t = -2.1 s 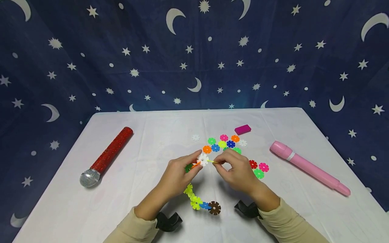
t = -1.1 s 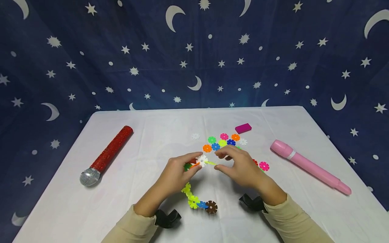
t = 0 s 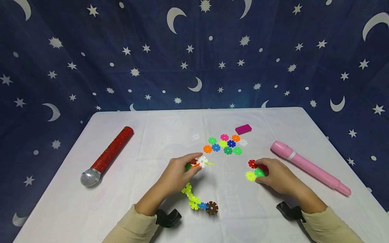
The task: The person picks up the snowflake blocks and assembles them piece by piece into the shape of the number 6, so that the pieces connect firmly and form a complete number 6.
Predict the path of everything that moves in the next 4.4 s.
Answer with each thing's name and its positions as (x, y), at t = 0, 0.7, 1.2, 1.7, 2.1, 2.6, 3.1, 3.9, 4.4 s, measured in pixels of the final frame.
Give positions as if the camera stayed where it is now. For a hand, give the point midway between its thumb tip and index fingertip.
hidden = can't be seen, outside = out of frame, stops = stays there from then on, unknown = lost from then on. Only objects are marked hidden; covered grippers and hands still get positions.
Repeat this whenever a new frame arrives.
yellow snowflake block: (251, 176) (243, 173) (243, 173) (243, 173) (242, 174) (238, 170) (236, 168) (223, 159) (217, 158)
red snowflake block: (252, 164) (246, 160) (245, 160) (236, 159) (235, 158) (235, 158) (235, 158) hidden hidden
pink snowflake block: (263, 167) (255, 162) (255, 163) (245, 158) (245, 155) stops
light green snowflake block: (259, 173) (257, 171) (256, 171) (244, 164) (243, 165) (243, 165) (243, 165) hidden hidden
right hand: (257, 174) (249, 165) (254, 169) (244, 163) (243, 169) (239, 168) (237, 168) (224, 159) (219, 159)

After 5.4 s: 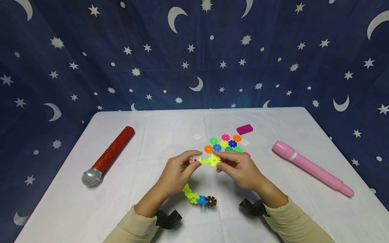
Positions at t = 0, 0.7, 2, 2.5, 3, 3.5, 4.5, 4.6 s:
yellow snowflake block: (204, 161) (202, 160) (204, 160) (204, 161) (199, 164) (195, 161) stops
yellow snowflake block: (214, 161) (212, 159) (215, 160) (213, 160) (207, 162) (202, 157) stops
right hand: (217, 161) (215, 160) (217, 159) (215, 160) (218, 158) (236, 157) (236, 162) (235, 163)

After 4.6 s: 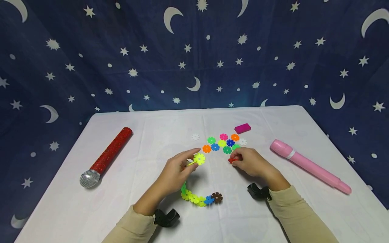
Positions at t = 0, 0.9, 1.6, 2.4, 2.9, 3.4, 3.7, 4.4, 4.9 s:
yellow snowflake block: (199, 159) (200, 160) (202, 162) (197, 160) (195, 159) (197, 159) (197, 159) (197, 161) (191, 164)
red snowflake block: (233, 159) (213, 162) (212, 163) (206, 161) (204, 159) (206, 159) (206, 158) (205, 160) (199, 162)
pink snowflake block: (244, 154) (244, 154) (244, 154) (244, 153) (245, 154) (222, 154) (217, 156) (214, 160) (207, 160)
right hand: (233, 162) (215, 166) (214, 166) (242, 151) (245, 152) (225, 155) (219, 157) (216, 161) (223, 156)

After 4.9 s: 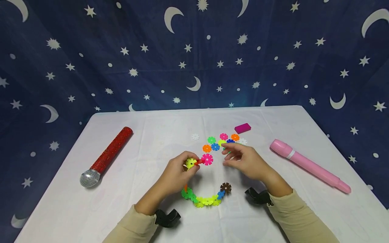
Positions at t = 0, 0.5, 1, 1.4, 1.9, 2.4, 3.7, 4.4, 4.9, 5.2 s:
multicolored snowflake block chain: (188, 194) (187, 194) (190, 180) (192, 183) (195, 185) (195, 185) (196, 185) (197, 195) (196, 197) (196, 199)
yellow snowflake block: (191, 163) (189, 162) (180, 155) (184, 157) (190, 164) (189, 164) (187, 162) (189, 164) stops
red snowflake block: (199, 161) (197, 161) (186, 149) (191, 153) (199, 162) (197, 162) (194, 159) (197, 161) (196, 164) (194, 164)
pink snowflake block: (207, 159) (205, 158) (192, 143) (197, 146) (206, 158) (205, 158) (202, 154) (204, 156) (203, 158) (202, 158)
light green snowflake block: (244, 164) (244, 164) hidden hidden hidden hidden (224, 153) (215, 158) (212, 162) (211, 161)
left hand: (200, 166) (198, 163) (189, 152) (194, 155) (200, 164) (198, 164) (198, 156) (202, 157) (204, 161) (203, 160)
right hand: (224, 156) (234, 155) (227, 162) (221, 163) (218, 164) (221, 163) (228, 157) (218, 161) (213, 164) (214, 162)

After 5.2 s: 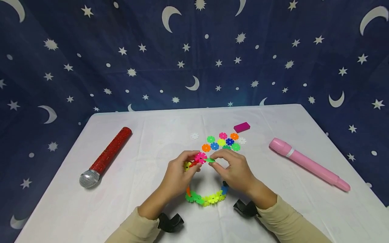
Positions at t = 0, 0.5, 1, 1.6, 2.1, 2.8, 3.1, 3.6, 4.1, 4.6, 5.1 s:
multicolored snowflake block chain: (195, 198) (192, 184) (199, 182) (198, 180) (198, 181) (197, 185) (201, 187) (207, 191) (209, 194) (209, 195) (208, 192)
yellow snowflake block: (187, 165) (175, 157) (180, 160) (179, 159) (181, 161) (182, 162) (182, 162) (184, 166) stops
red snowflake block: (193, 163) (180, 153) (186, 157) (185, 156) (187, 158) hidden hidden hidden hidden hidden hidden
pink snowflake block: (201, 158) (185, 146) (193, 151) (192, 151) (193, 152) (194, 156) (192, 154) (193, 155) (192, 162) (193, 160) (193, 157)
light green snowflake block: (210, 160) (194, 145) (202, 152) (201, 152) (202, 154) (202, 157) (201, 154) (202, 153) (202, 158) (203, 162) (203, 156)
left hand: (202, 160) (187, 148) (193, 152) (192, 152) (194, 154) (195, 156) (195, 155) (198, 156) (202, 161) (203, 164) (198, 156)

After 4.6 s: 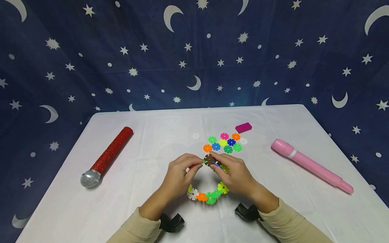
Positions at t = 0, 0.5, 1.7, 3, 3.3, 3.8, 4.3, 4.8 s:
multicolored snowflake block chain: (210, 196) (210, 193) (207, 176) (200, 172) stops
yellow snowflake block: (186, 168) (186, 169) (182, 155) hidden hidden hidden hidden hidden
pink snowflake block: (194, 160) (195, 158) (191, 142) (180, 164) (180, 164) (182, 162) stops
light green snowflake block: (205, 163) (204, 157) (199, 140) (187, 162) (188, 161) (189, 159) stops
light green snowflake block: (238, 147) (238, 147) hidden (237, 151) (234, 154) (237, 170) stops
left hand: (204, 165) (200, 156) (189, 147) (197, 163) (196, 162) (198, 160) stops
right hand: (212, 161) (214, 158) (220, 151) (238, 150) (239, 153) (234, 159) (237, 168) (234, 171)

